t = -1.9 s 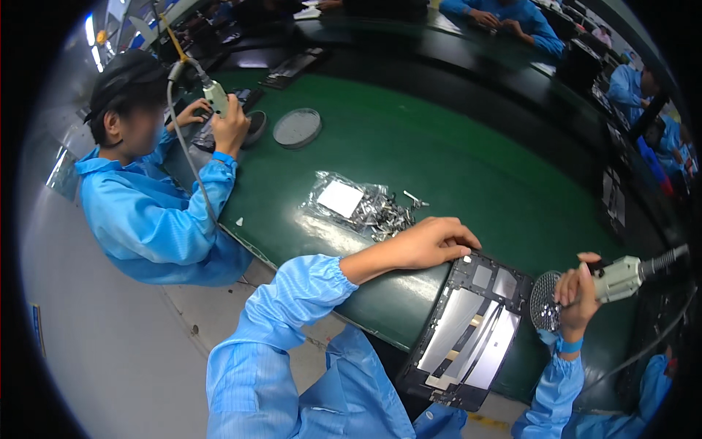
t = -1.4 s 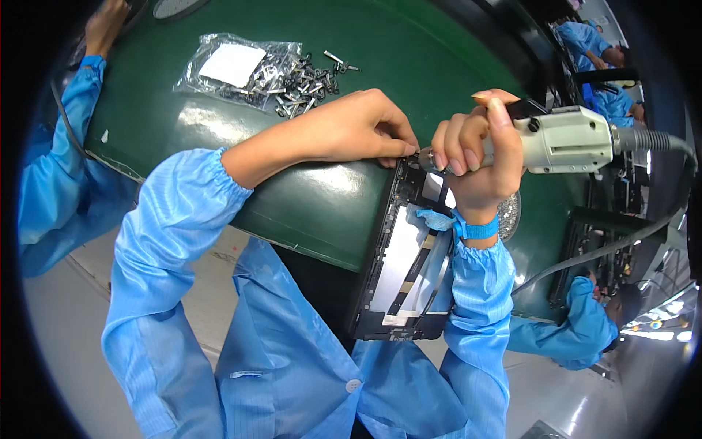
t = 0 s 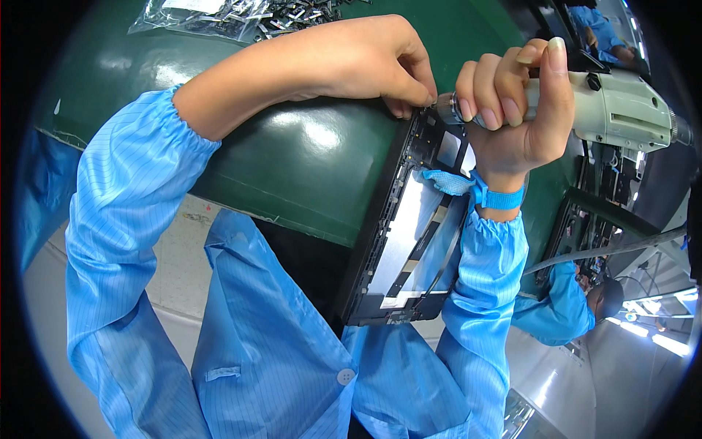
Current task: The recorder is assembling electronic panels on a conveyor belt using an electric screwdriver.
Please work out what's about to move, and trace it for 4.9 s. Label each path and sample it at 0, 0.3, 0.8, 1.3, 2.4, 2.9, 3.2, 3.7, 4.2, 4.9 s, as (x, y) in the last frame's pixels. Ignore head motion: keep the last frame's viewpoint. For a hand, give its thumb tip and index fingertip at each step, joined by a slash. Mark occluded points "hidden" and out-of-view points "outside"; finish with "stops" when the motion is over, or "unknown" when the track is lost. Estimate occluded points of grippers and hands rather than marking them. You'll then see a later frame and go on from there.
pale green electric screwdriver: (592, 108) (588, 107) (584, 84) (609, 178) (569, 203) (578, 205) (581, 205) (585, 208) (592, 208) (589, 199)
black and silver tablet panel: (408, 225) (405, 228) (427, 221) (414, 207) outside outside outside outside outside hidden
black and silver tablet panel: (604, 124) (604, 124) (604, 124) (604, 124) (542, 49) (564, 47) (474, 85) (399, 173) stops
left hand: (427, 99)/(421, 98) (427, 104)/(419, 101) (404, 89)/(395, 60) (372, 311)/(367, 245) (523, 46)/(502, 3) (560, 34)/(546, 15) (458, 83)/(422, 48) outside outside outside
right hand: (575, 63)/(522, 51) (563, 56)/(512, 57) (519, 26)/(508, 43) (593, 143)/(589, 137) (554, 179)/(558, 169) (560, 179)/(561, 165) (564, 180)/(565, 162) (568, 182)/(569, 164) (573, 180)/(573, 165) (572, 172)/(567, 149)

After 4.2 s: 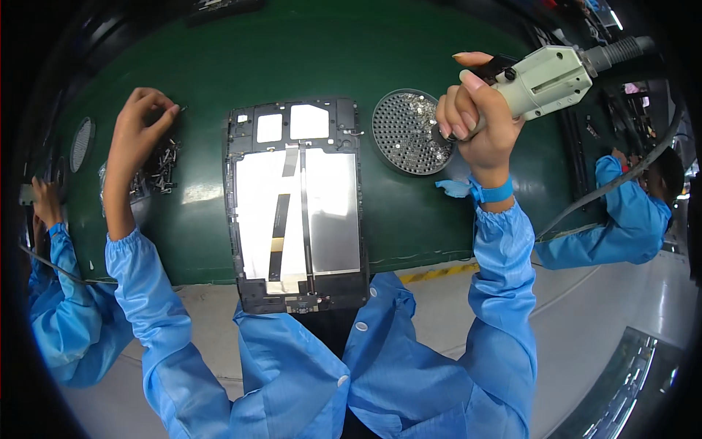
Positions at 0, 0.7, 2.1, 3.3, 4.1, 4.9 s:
pale green electric screwdriver: (532, 88) (511, 80) (507, 76) (307, 52) (276, 83) (317, 40)
black and silver tablet panel: (296, 206) (296, 206) (289, 205) (328, 277) (324, 281) (308, 303)
left hand: (175, 110)/(169, 107) (167, 91)/(169, 71) (234, 115)/(239, 106) (280, 161)/(296, 156) (290, 165)/(303, 162) (260, 162)/(268, 162)
right hand: (470, 77)/(459, 60) (458, 70)/(431, 52) (468, 63)/(439, 39) (239, 74)/(226, 80) (239, 77)/(217, 110) (223, 88)/(243, 112)

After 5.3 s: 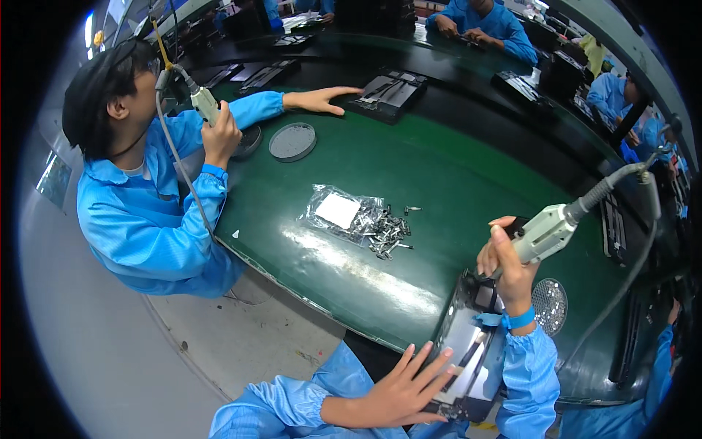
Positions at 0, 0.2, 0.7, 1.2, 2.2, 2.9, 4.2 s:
pale green electric screwdriver: (540, 236) (592, 246) (616, 277) (602, 280) (599, 282) (593, 290) (597, 291)
black and silver tablet panel: (469, 349) (470, 301) (471, 151) (385, 110) stops
left hand: (447, 416)/(454, 366) (449, 370)/(445, 318) (477, 185)/(473, 156) (488, 219)/(490, 204) (493, 236)/(483, 236) (514, 322)/(515, 316) (513, 324)/(516, 319)
right hand: (503, 229)/(503, 227) (557, 234)/(553, 226) (594, 264)/(593, 251) (574, 272)/(569, 265) (580, 276)/(571, 263) (584, 289)/(571, 266) (582, 291)/(570, 268)

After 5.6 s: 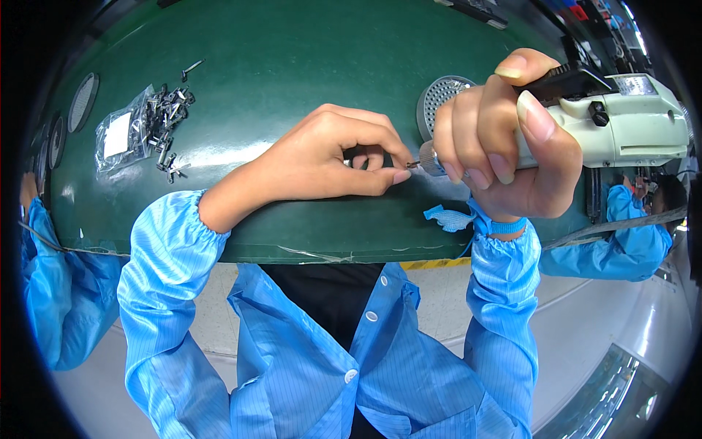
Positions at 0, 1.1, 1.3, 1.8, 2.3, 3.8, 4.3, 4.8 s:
pale green electric screwdriver: (592, 126) (591, 109) (592, 100) (602, 109) (602, 107) (586, 77) outside outside
black and silver tablet panel: (477, 10) outside outside (310, 173) (317, 176) (328, 188) (337, 208) (340, 212)
small metal bracket: hidden hidden hidden (167, 183) (179, 172) hidden hidden hidden
left hand: (393, 177)/(403, 168) outside outside (287, 223)/(258, 187) (175, 182)/(166, 168) (261, 82)/(269, 77) (278, 101)/(294, 99) (283, 102)/(298, 97)
right hand: (541, 115)/(489, 40) (540, 85)/(534, 62) (551, 83)/(541, 58) (559, 83)/(545, 52) (561, 81)/(544, 48) (524, 48)/(497, 17) outside outside/(243, 4)

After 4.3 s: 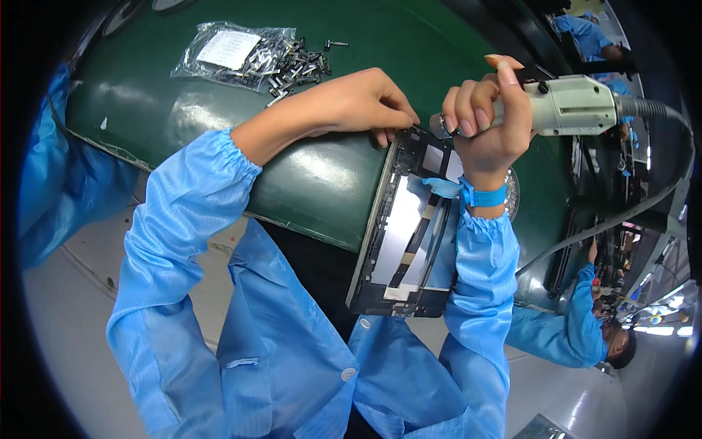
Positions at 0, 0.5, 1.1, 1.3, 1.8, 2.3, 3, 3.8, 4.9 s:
pale green electric screwdriver: (557, 108) (532, 102) (526, 103) (522, 103) (514, 92) (509, 81) (491, 92) (507, 83) (490, 104)
left hand: (412, 125)/(414, 128) (411, 127)/(415, 127) (409, 127)/(412, 131) (409, 127)/(412, 131) (411, 123)/(412, 134) (413, 125)/(406, 135) (399, 125)/(396, 131) stops
right hand: (509, 75)/(481, 57) (501, 74)/(467, 58) (497, 77)/(464, 61) (495, 76)/(462, 58) (485, 64)/(452, 77) (470, 50)/(445, 61) (555, 126)/(444, 106) (529, 93)/(474, 57) (534, 99)/(474, 47)

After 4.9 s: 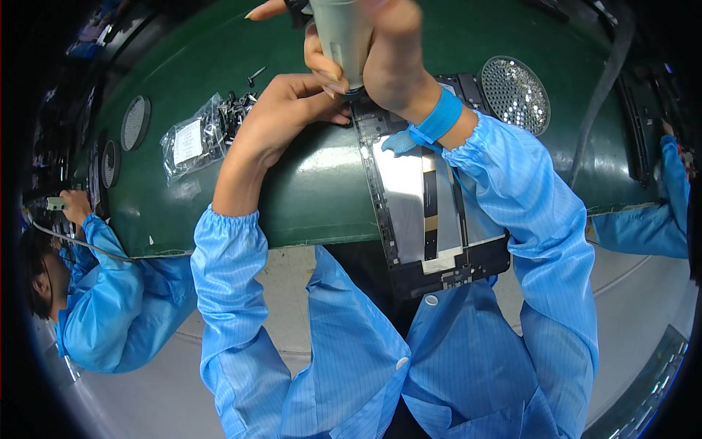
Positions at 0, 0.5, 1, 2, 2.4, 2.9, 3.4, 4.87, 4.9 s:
pale green electric screwdriver: (340, 24) (324, 31) (343, 94) outside (613, 40) (606, 61) (609, 64) (619, 55) (619, 55)
black and silver tablet panel: (430, 192) (428, 193) (429, 193) (387, 19) outside outside hidden outside outside
left hand: (342, 94)/(349, 98) (336, 97)/(345, 95) (339, 95)/(348, 95) (380, 102)/(350, 47) outside (356, 4)/outside (406, 57)/(400, 48) (397, 17)/(385, 18) (403, 5)/(387, 5)
right hand: outside (264, 34)/(278, 45) (272, 28)/(284, 39) outside (573, 15)/(565, 14) (562, 47)/(543, 37) (563, 51)/(538, 38) (571, 37)/(538, 16) (575, 38)/(541, 18)

